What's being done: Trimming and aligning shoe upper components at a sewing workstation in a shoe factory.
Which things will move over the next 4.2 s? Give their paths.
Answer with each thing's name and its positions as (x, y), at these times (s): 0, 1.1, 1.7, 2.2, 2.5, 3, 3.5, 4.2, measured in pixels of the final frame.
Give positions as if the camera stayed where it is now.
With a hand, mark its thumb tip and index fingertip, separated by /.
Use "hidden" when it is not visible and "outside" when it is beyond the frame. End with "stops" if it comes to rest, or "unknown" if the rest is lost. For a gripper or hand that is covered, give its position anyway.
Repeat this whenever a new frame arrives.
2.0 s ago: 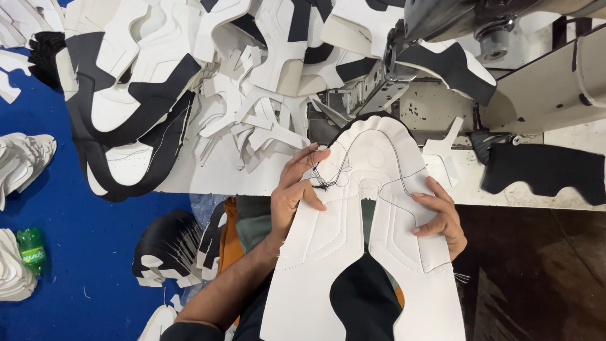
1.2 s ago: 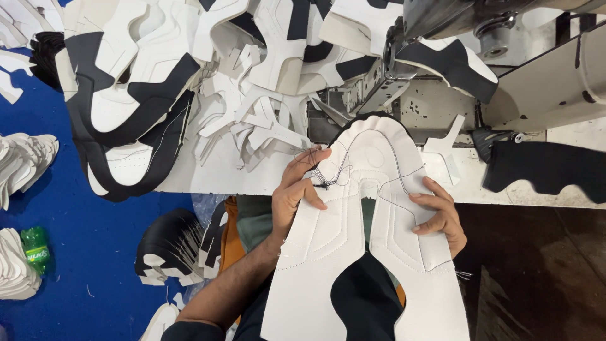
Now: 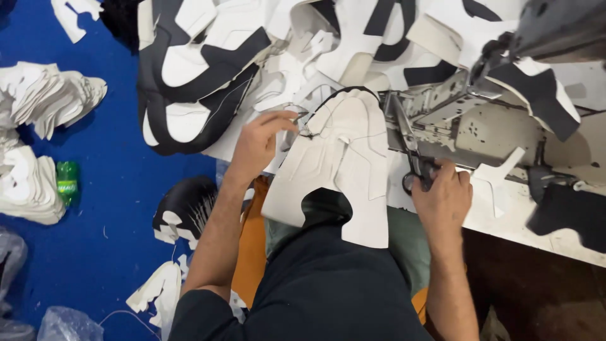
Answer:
black-handled scissors: (414, 156) (347, 188) (345, 177) (347, 180) (345, 180) (355, 186) (354, 183) (356, 179)
left hand: (273, 134)/(293, 129) (304, 139)/(303, 137) (305, 146)/(306, 142) (294, 129)/(291, 131) (302, 135)/(300, 135) (304, 135)/(303, 127) (310, 134)/(309, 132) (307, 135)/(306, 133)
right hand: (416, 181)/(437, 163) (382, 194)/(349, 206) (373, 186)/(346, 195) (373, 191)/(351, 199) (379, 187)/(350, 194) (398, 203)/(354, 209) (396, 196)/(353, 205) (397, 193)/(356, 201)

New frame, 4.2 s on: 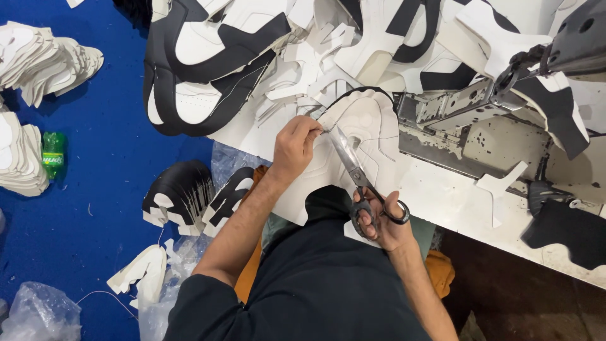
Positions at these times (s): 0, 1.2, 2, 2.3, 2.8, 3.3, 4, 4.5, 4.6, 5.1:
black and white shoe upper with beige heel ends: (347, 152) (347, 150) (350, 149) (350, 148) (341, 151) (343, 149) (391, 120) (437, 179) (425, 167) (389, 164)
black-handled scissors: (360, 177) (356, 172) (347, 174) (347, 173) (360, 168) (372, 179) (473, 165) (478, 168) (479, 169) (485, 172)
left hand: (317, 128)/(316, 127) (319, 125)/(320, 112) (311, 129)/(309, 123) (302, 124)/(300, 119) (192, 108)/(198, 105) (311, 139)/(295, 119) (356, 168)/(361, 159) (389, 168)/(383, 132) (379, 177)/(379, 170) (353, 166)/(354, 155)
right hand: (400, 193)/(358, 199) (394, 187)/(356, 194) (385, 186)/(346, 192) (380, 188)/(348, 193) (396, 181)/(356, 186) (396, 203)/(365, 194) (452, 193)/(474, 177) (470, 201)/(491, 176) (463, 186)/(482, 168) (424, 191)/(432, 173)

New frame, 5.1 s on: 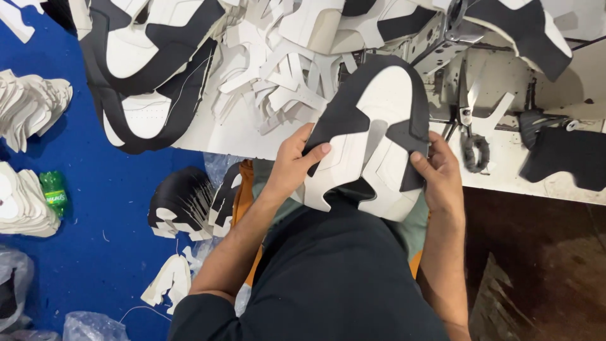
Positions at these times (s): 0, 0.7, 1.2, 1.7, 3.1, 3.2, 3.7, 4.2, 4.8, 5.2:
black and white shoe upper with beige heel ends: (374, 133) (380, 161) (396, 129) (397, 115) (382, 137) (384, 137) (387, 139) (390, 141) (392, 139) (394, 137)
white Y-shaped overlay piece: hidden hidden hidden hidden (358, 99) (360, 99) (366, 107) (374, 111) stops
left hand: (329, 147)/(329, 134) (379, 169)/(384, 148) (344, 133)/(342, 119) (357, 131)/(354, 117) (339, 113)/(333, 104) (341, 112)/(335, 103) (351, 140)/(342, 113) (352, 129)/(350, 126) (349, 129)/(351, 127) (356, 136)/(355, 126)
right hand: (412, 155)/(418, 133) (447, 187)/(455, 179) (424, 156)/(439, 136) (387, 139)/(407, 110) (391, 130)/(382, 122) (387, 129)/(380, 124) (390, 140)/(384, 136) (395, 149)/(391, 143) (394, 150)/(393, 141) (397, 149)/(396, 141)

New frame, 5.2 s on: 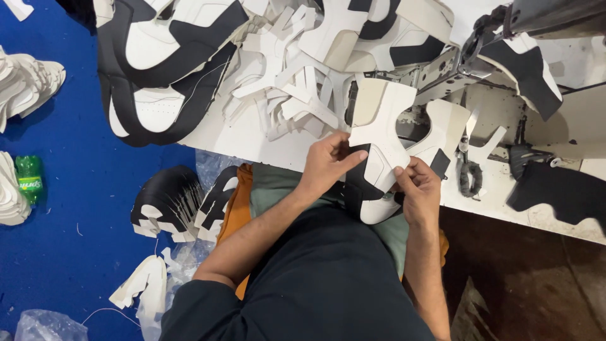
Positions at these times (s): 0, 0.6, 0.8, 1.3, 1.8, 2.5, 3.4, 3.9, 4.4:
black and white shoe upper with beige heel ends: (393, 156) (391, 160) (388, 162) (387, 161) (396, 163) (394, 169) (397, 163) (422, 145) (422, 134)
white Y-shaped overlay piece: (382, 128) (379, 132) (376, 131) (374, 130) (383, 142) (378, 150) (379, 144) (430, 107) (432, 90)
left hand: (362, 152)/(361, 142) (366, 145)/(367, 141) (364, 145)/(365, 144) (362, 142)/(359, 145) (368, 150)/(369, 141) (378, 128)/(374, 121) (377, 120)/(376, 111) (442, 67)/(442, 64) (441, 49)/(443, 43)
right hand: (397, 168)/(396, 160) (396, 170)/(395, 162) (401, 168)/(393, 161) (393, 170)/(387, 164) (395, 177)/(395, 171) (392, 185)/(392, 180) (394, 179)/(393, 174) (433, 157)/(433, 148) (438, 140)/(434, 134)

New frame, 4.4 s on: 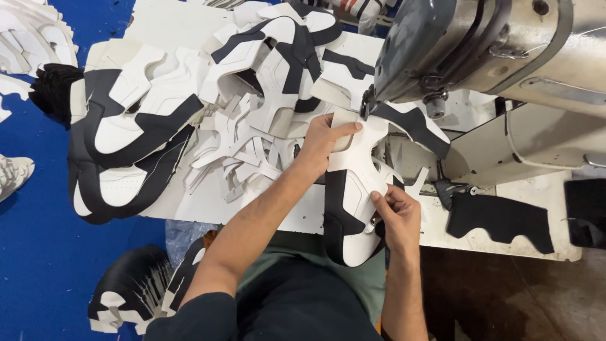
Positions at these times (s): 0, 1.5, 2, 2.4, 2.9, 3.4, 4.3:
black and white shoe upper with beige heel ends: (360, 189) (362, 190) (359, 188) (362, 180) (365, 163) (351, 154) (340, 147)
white Y-shaped overlay piece: (360, 154) (360, 155) (358, 152) (361, 142) (368, 127) (367, 127) (355, 116)
left hand: (358, 126)/(359, 121) (352, 138)/(342, 127) (348, 145)/(345, 138) (351, 129)/(350, 122) (359, 106)/(352, 101) (362, 115)/(351, 82) (357, 118)/(352, 98)
right hand: (374, 193)/(371, 188) (377, 190)/(375, 187) (375, 187)/(372, 183) (379, 173)/(377, 172) (384, 156)/(383, 160) (366, 151)/(363, 159) (363, 133)/(351, 146)

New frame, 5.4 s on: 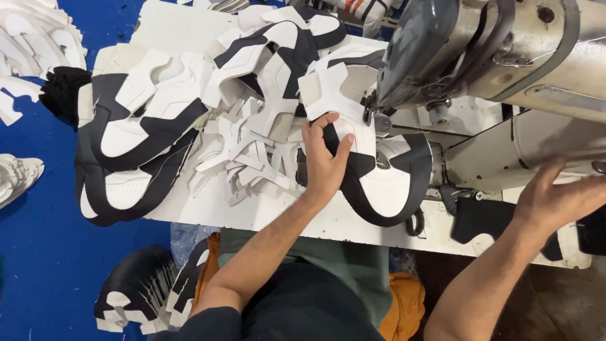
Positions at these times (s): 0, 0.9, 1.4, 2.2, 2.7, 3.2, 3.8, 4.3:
black and white shoe upper with beige heel ends: (369, 156) (364, 150) (365, 145) (364, 147) (366, 145) stops
black-handled scissors: (413, 220) (413, 220) (413, 220) (413, 220) (413, 220) (368, 223) (393, 206) (398, 227)
white Y-shaped overlay piece: (337, 102) (319, 103) (319, 99) (324, 102) (323, 101) (311, 115) (295, 135) (295, 135)
second black and white shoe upper: (355, 55) (355, 55) (355, 55) (355, 55) (355, 55) (351, 58) (239, 7) (188, 97)
left hand: (351, 138)/(336, 116) (351, 141)/(332, 114) (344, 147)/(333, 117) (344, 148)/(333, 117) (345, 149)/(334, 117) (371, 66)/(365, 21) (254, 50)/(253, 47) (249, 130)/(237, 109)
right hand: (564, 165)/outside (532, 191)/(577, 159) (536, 201)/(546, 191) (526, 192)/(529, 178) (526, 191)/(525, 180) (396, 202)/(406, 195) (397, 204)/(425, 192) (414, 237)/(411, 213)

